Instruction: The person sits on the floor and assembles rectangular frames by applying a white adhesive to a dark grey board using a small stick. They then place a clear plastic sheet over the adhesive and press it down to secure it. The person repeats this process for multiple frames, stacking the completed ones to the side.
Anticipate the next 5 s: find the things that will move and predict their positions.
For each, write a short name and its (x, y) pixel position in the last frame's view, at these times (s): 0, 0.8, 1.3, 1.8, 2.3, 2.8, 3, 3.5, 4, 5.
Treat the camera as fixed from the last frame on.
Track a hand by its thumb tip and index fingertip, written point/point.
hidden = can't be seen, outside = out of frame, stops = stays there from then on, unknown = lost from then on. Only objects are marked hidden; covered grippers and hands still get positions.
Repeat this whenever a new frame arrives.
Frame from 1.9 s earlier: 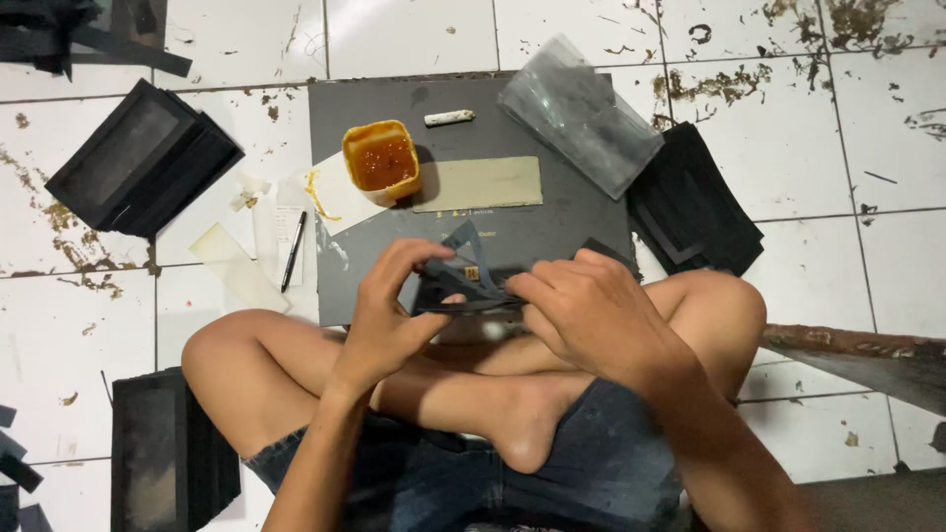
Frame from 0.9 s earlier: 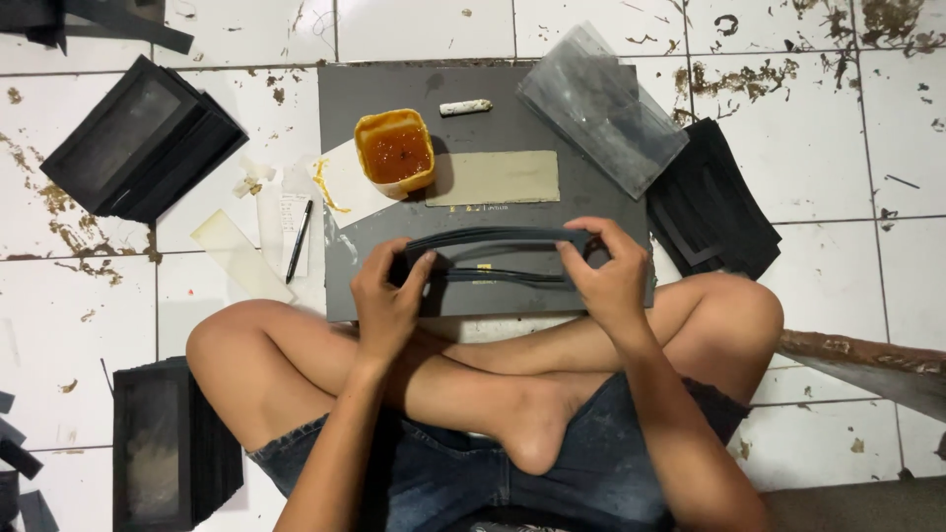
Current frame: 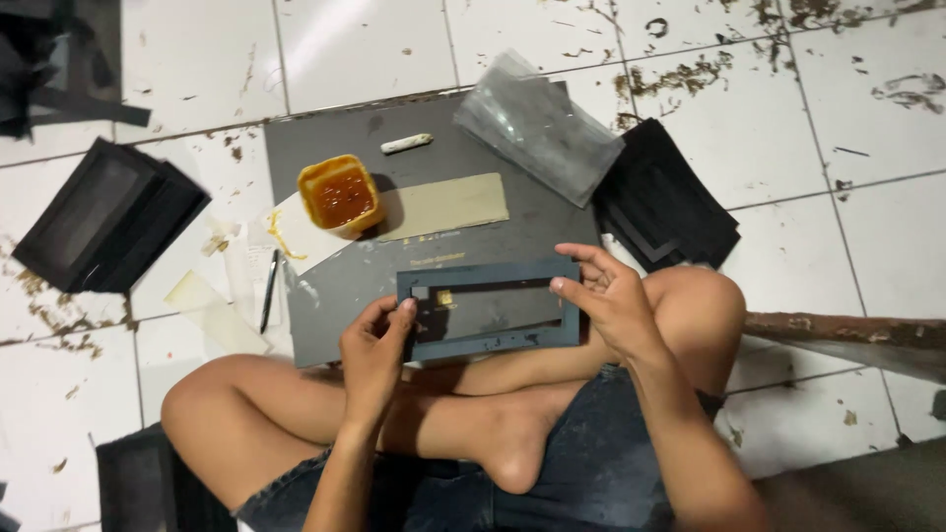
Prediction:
blue-grey rectangular frame: (489, 309) (531, 321) (571, 332) (459, 291) (457, 262) (463, 274) stops
blue-grey rectangular frame: (489, 309) (676, 221) (665, 210) stops
small white glue stick: (406, 142) (406, 142) (406, 142) (406, 142) (406, 142) (406, 142) (406, 142) (406, 142) (406, 142) (318, 194)
left hand: (414, 304)/(415, 303) (634, 235)/(637, 197) (574, 349)/(572, 286) (388, 307)/(369, 264) (397, 312)/(384, 277) (391, 309)/(388, 277) (393, 307)/(384, 271) (392, 304)/(384, 270) (382, 295)/(377, 268) (358, 281)/(357, 272)
right hand: (550, 286)/(557, 245) (746, 208)/(747, 196) (642, 363)/(619, 344) (532, 248)/(527, 229) (515, 284)/(516, 245) (527, 300)/(526, 274) (521, 289)/(527, 246) (526, 279)/(527, 238) (431, 179)/(417, 159) (341, 194)/(323, 181)

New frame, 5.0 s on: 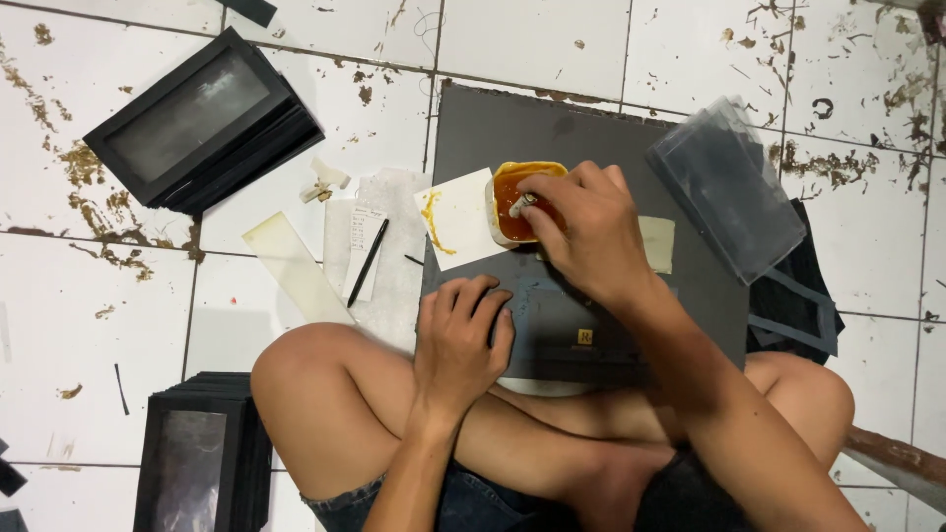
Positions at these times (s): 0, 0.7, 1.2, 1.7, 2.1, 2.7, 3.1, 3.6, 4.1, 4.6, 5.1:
small white glue stick: (522, 204) (559, 246) (724, 320) (703, 307) (668, 299) (617, 290) (622, 290) (584, 289) (561, 287) (519, 290) (522, 289)
left hand: (507, 305)/(511, 295) (506, 305)/(510, 295) (521, 316)/(524, 301) (527, 322)/(529, 300) (526, 320)/(529, 298) (521, 317)/(533, 291) (522, 318)/(529, 294) (519, 316)/(524, 292) (507, 318)/(506, 289) (505, 317)/(493, 280) (510, 331)/(496, 282)
right hand: (529, 207)/(522, 187) (571, 242)/(573, 214) (755, 324)/(739, 310) (710, 306)/(712, 300) (673, 296)/(672, 293) (625, 287)/(624, 283) (628, 288)/(629, 286) (590, 287)/(588, 285) (564, 284)/(565, 283) (520, 285)/(521, 281) (523, 285)/(525, 283)

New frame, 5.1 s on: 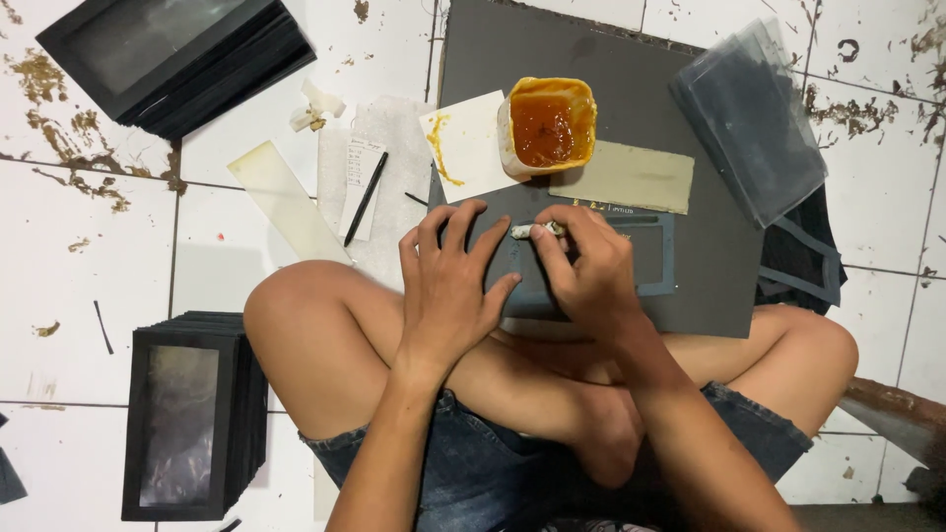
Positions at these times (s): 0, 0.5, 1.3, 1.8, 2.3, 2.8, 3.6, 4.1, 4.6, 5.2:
small white glue stick: (538, 231) (631, 209) (590, 180) (604, 255) (563, 233) (553, 264) (555, 254) (549, 301) (554, 282) (566, 309)
left hand: (518, 277)/(507, 223) (523, 274)/(513, 219) (518, 254)/(518, 228) (523, 225)/(518, 216) stops
right hand: (537, 228)/(539, 225) (640, 213)/(649, 198) (595, 167)/(600, 168) (636, 232)/(619, 234) (570, 223)/(574, 223) (553, 255)/(557, 259) (549, 245)/(555, 250) (535, 293)/(545, 298) (544, 273)/(551, 284) (563, 290)/(565, 302)

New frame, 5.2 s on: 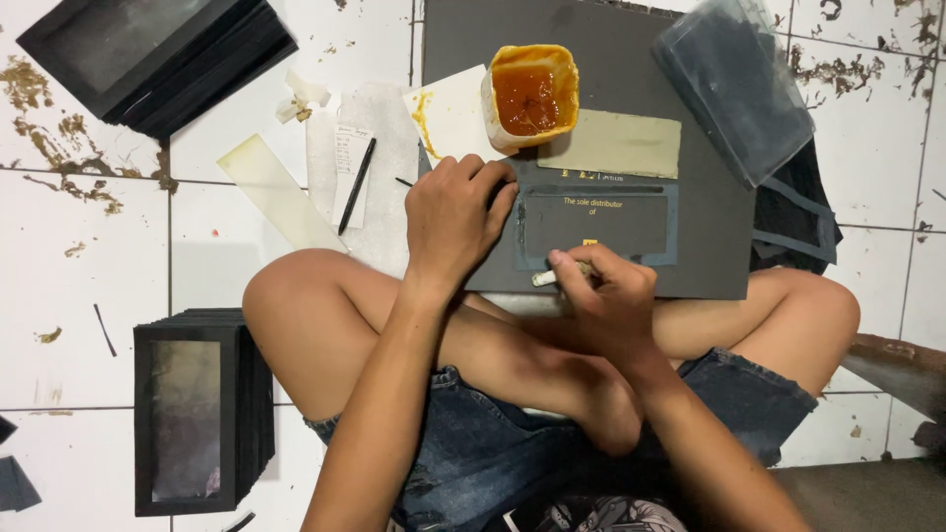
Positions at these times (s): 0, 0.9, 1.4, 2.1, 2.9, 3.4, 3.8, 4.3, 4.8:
small white glue stick: (559, 275) (543, 87) (594, 113) (658, 268) (569, 273) (575, 272) (551, 279) (589, 276) (607, 275)
left hand: (511, 188)/(505, 181) (515, 230)/(517, 188) (516, 227)/(521, 184) (516, 243)/(519, 198) (508, 256)/(510, 204) stops
right hand: (554, 255)/(557, 268) (542, 89)/(543, 78) (597, 107)/(596, 111) (681, 268)/(674, 261) (562, 270)/(569, 269) (568, 273)/(577, 271) (541, 274)/(546, 273) (584, 282)/(590, 280) (597, 275)/(603, 274)

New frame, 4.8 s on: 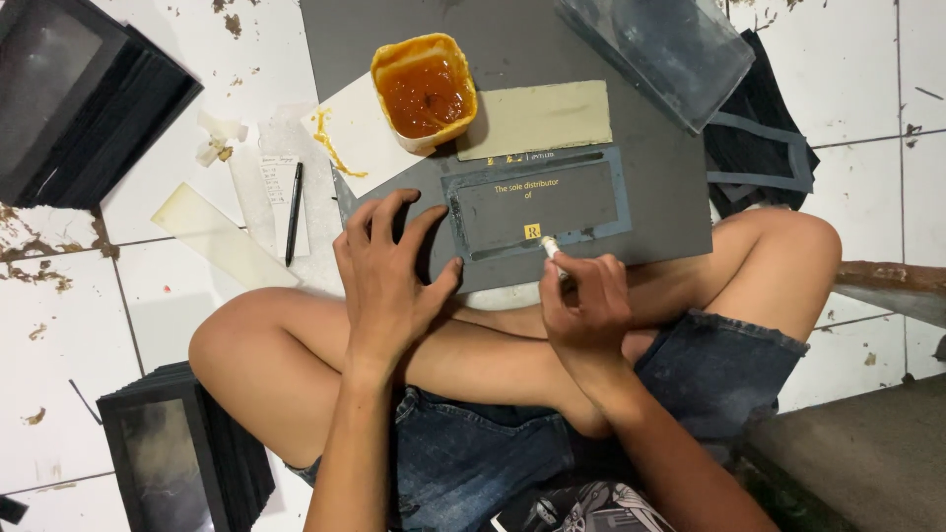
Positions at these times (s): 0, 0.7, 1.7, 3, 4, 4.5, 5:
small white glue stick: (557, 259) (591, 257) (427, 85) (597, 259) (637, 246) (650, 239) (649, 236)
right hand: (549, 260)/(552, 260) (582, 256)/(586, 254) (420, 85)/(425, 79) (593, 260)/(595, 252) (632, 250)/(633, 241) (646, 245)/(643, 237) (644, 245)/(643, 237)

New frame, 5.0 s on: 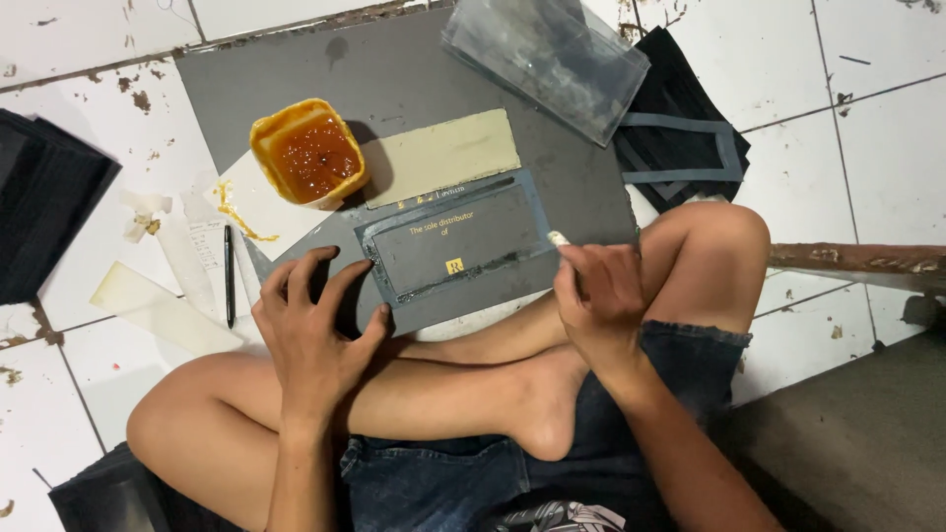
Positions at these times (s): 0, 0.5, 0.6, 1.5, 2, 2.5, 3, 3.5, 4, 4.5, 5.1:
small white glue stick: (565, 247) (617, 235) (615, 231) (542, 183) (291, 163) (398, 142) (610, 172) (564, 214) (543, 219) (537, 204) (549, 227)
left hand: (389, 303)/(370, 264) (386, 304)/(371, 267) (386, 302)/(370, 268) (357, 293)/(355, 277) (360, 294)/(355, 271) (364, 297)/(350, 277) (345, 300)/(339, 274) (520, 191)/(511, 184) (508, 191)/(501, 175) (508, 186)/(498, 171) (507, 181)/(499, 163)
right hand: (564, 255)/(557, 249) (625, 240)/(621, 232) (620, 235)/(629, 222) (546, 189)/(558, 172) (286, 155)/(291, 145) (416, 108)/(407, 128) (635, 175)/(623, 162) (561, 216)/(566, 206) (533, 219)/(537, 211) (529, 204)/(532, 201) (546, 216)/(551, 216)

